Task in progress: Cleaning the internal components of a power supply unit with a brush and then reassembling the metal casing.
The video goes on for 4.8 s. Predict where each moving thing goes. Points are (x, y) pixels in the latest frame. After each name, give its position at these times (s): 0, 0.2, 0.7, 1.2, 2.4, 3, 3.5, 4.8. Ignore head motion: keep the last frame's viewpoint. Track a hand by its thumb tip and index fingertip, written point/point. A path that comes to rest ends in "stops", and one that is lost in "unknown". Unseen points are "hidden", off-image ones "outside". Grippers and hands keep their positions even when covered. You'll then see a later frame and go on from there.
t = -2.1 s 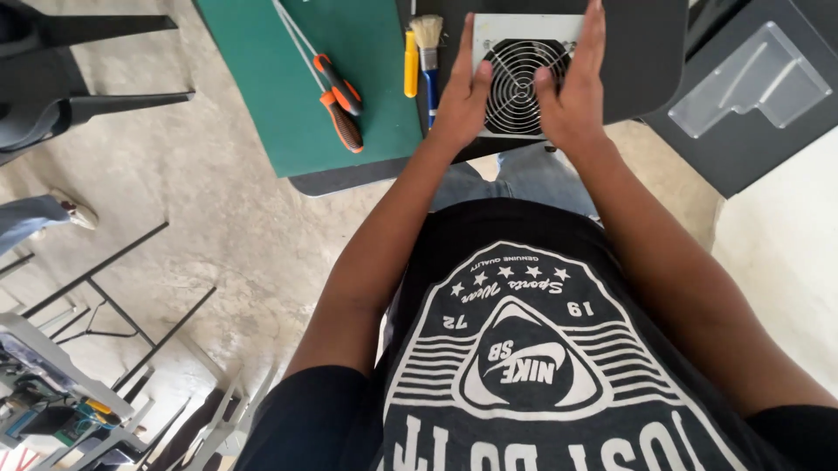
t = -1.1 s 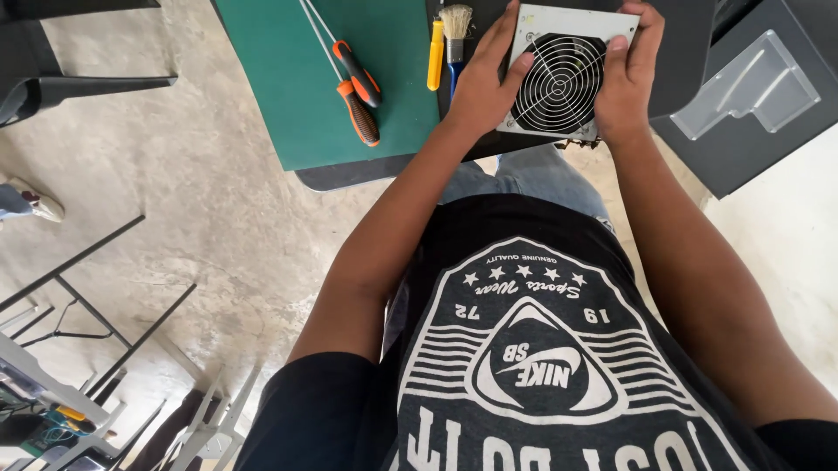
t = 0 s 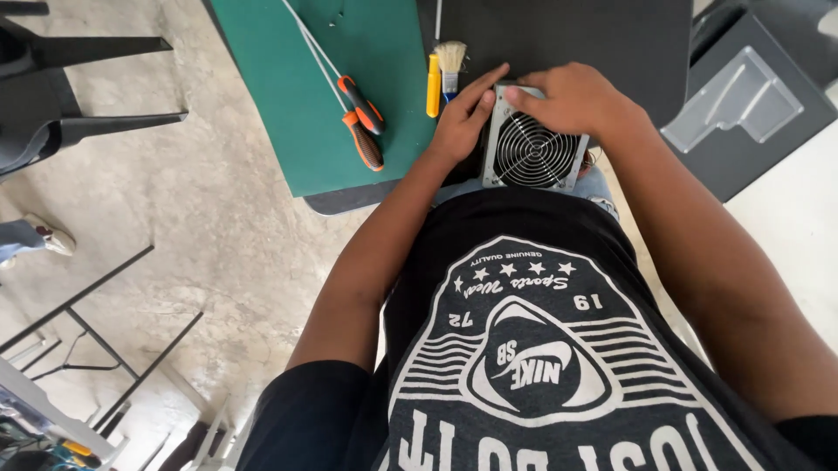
grey power supply cover with fan grille: (534, 141) (528, 140) (527, 143) (530, 136) (571, 91) (596, 112) (578, 120) (570, 160)
left hand: (494, 94)/(505, 69) (485, 92)/(501, 73) (477, 99)/(491, 75) (487, 96)/(491, 64) (536, 114)/(499, 90) (571, 95)/(593, 24) (622, 87)/(636, 72) (558, 149)/(485, 112)
right hand: (503, 90)/(519, 81) (506, 107)/(521, 81) (490, 127)/(506, 81) (525, 105)/(524, 82) (621, 67)/(610, 52) (614, 162)/(623, 115) (632, 197)/(527, 175) (631, 128)/(608, 129)

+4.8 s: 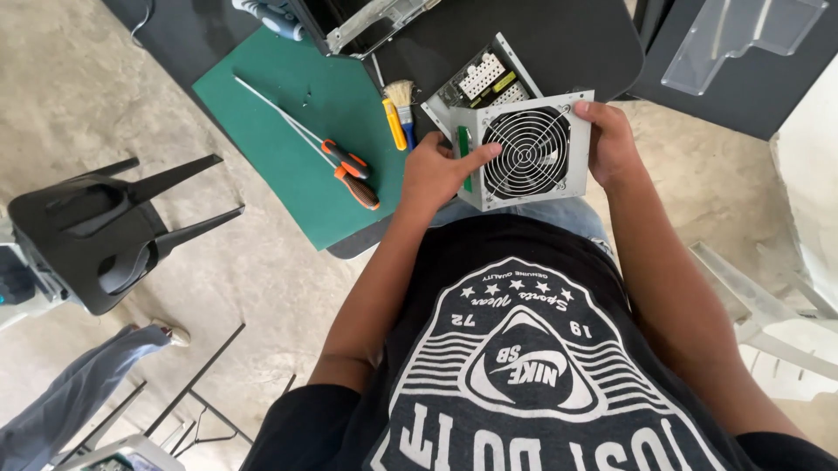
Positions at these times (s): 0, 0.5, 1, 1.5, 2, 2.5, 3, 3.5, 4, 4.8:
grey power supply cover with fan grille: (524, 152) (493, 151) (485, 144) (514, 157) (516, 129) (502, 139) (503, 140) (496, 144) (547, 145) (496, 127)
left hand: (495, 147)/(439, 135) (495, 131)/(420, 48) (486, 112)/(417, 66) (482, 133)/(420, 133) (494, 156)/(459, 167) (486, 124)/(433, 131) (488, 117)/(436, 118) (481, 123)/(423, 119) (527, 130)/(477, 143) (489, 112)/(443, 88)
right hand: (569, 104)/(555, 111) (539, 172)/(522, 156) (536, 160)/(519, 139) (550, 126)/(540, 128) (509, 86)/(512, 77) (535, 86)/(530, 94) (552, 102)/(552, 110) (543, 79)/(545, 96) (574, 69)/(555, 99) (567, 65)/(529, 102)

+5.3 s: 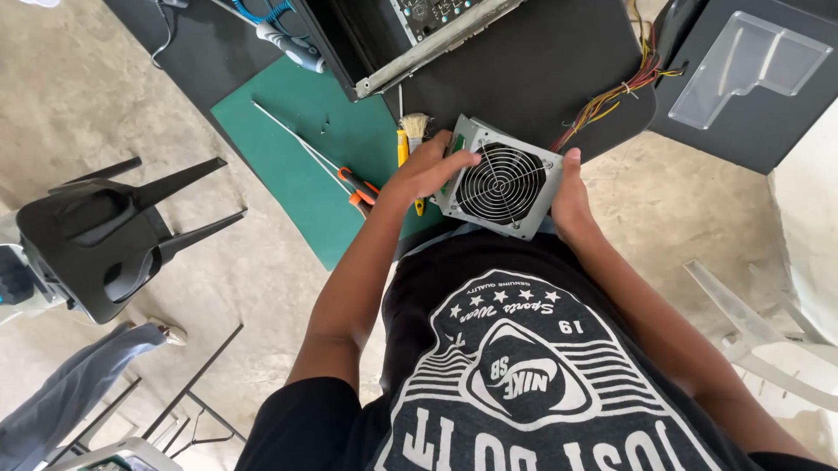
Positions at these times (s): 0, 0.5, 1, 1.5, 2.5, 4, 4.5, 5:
grey power supply cover with fan grille: (501, 179) (495, 178) (496, 175) (500, 154) (519, 148) (533, 145) stops
left hand: (483, 156)/(449, 133) (423, 145)/(447, 136) (452, 166)/(451, 137) (462, 181)/(436, 154) (485, 115)/(472, 104) (519, 162)/(503, 128) (519, 154)/(502, 132) (521, 165)/(493, 126)
right hand: (572, 139)/(546, 162) (564, 141)/(527, 159) (536, 157)/(549, 154) (565, 141)/(560, 151) (547, 131)/(550, 90) (558, 177)/(551, 109) (561, 146)/(552, 107) (555, 156)/(546, 98)

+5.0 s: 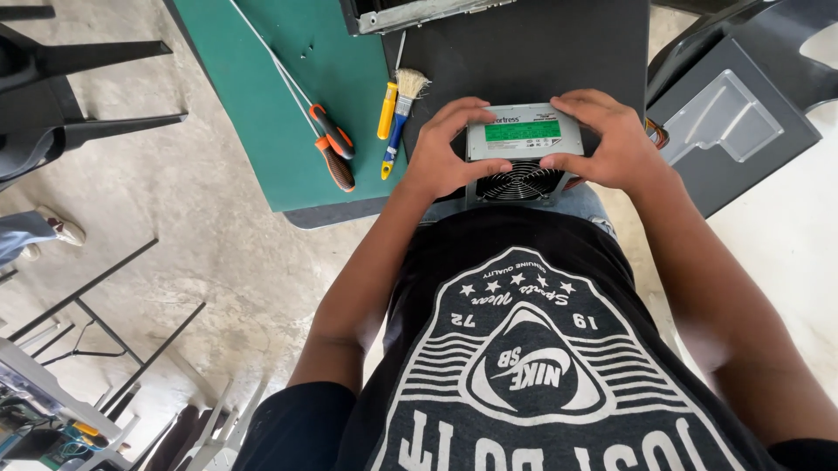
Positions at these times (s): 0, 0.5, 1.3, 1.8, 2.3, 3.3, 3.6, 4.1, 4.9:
grey power supply cover with fan grille: (522, 148) (520, 146) (514, 131) (513, 127) (511, 146) (514, 166) (521, 176) (514, 176) (505, 168)
left hand: (509, 165)/(493, 115) (486, 135)/(450, 93) (486, 195)/(488, 133) (478, 163)/(479, 118) (470, 160)/(467, 117) (502, 186)/(494, 132) (499, 173)/(501, 125) (498, 228)/(453, 143) (486, 201)/(461, 154)
right hand: (544, 165)/(552, 103) (547, 102)/(564, 77) (520, 159)/(561, 98) (517, 172)/(551, 105) (540, 150)/(551, 106) (532, 186)/(542, 131) (548, 228)/(548, 139) (542, 213)/(551, 131) (526, 219)/(513, 136)

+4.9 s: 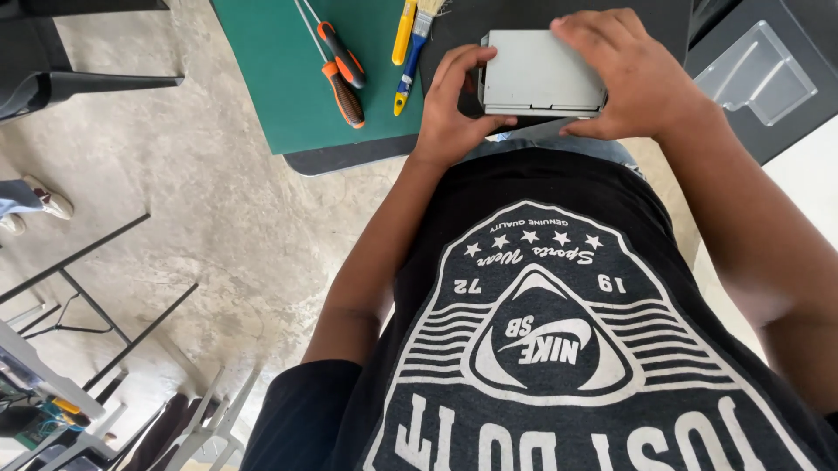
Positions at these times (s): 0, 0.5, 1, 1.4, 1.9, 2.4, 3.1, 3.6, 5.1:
grey power supply cover with fan grille: (542, 72) (536, 83) (524, 88) (528, 93) (544, 67) (580, 73) (588, 72) (579, 82) (556, 66)
left hand: (516, 118)/(492, 53) (511, 134)/(477, 61) (503, 135)/(465, 53) (491, 125)/(460, 73) (525, 131)/(474, 20) (525, 43)/(534, 27) (566, 77)/(544, 15) (548, 83)/(530, 28) (540, 103)/(563, 1)
right hand: (562, 139)/(556, 26) (559, 122)/(557, 47) (495, 123)/(456, 54) (497, 116)/(459, 59) (496, 68)/(489, 28) (542, 42)/(552, 16) (549, 46)/(566, 17) (537, 51)/(562, 23) (548, 132)/(593, 35)

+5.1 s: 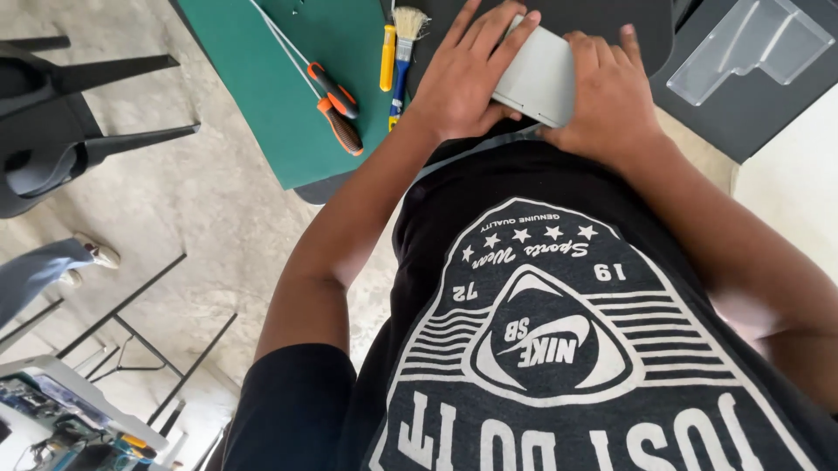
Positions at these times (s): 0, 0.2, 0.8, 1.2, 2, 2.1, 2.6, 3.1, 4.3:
grey power supply cover with fan grille: (537, 76) (530, 73) (510, 64) (517, 75) (525, 68) (525, 69) (519, 89) (504, 100) (486, 95)
left hand: (528, 113)/(533, 17) (524, 111)/(520, 21) (481, 98)/(474, 89) (520, 39)/outside (522, 105)/(489, 39) (523, 112)/(489, 37) (498, 67)/(475, 56) (482, 99)/(468, 102) (317, 14)/(321, 21)
right hand: (540, 138)/(570, 41) (557, 111)/(560, 31) (519, 132)/(518, 92) (539, 26)/(534, 17) (567, 89)/(586, 23) (569, 95)/(588, 29) (527, 24)/(523, 3) (440, 53)/(431, 49) (355, 119)/(363, 105)

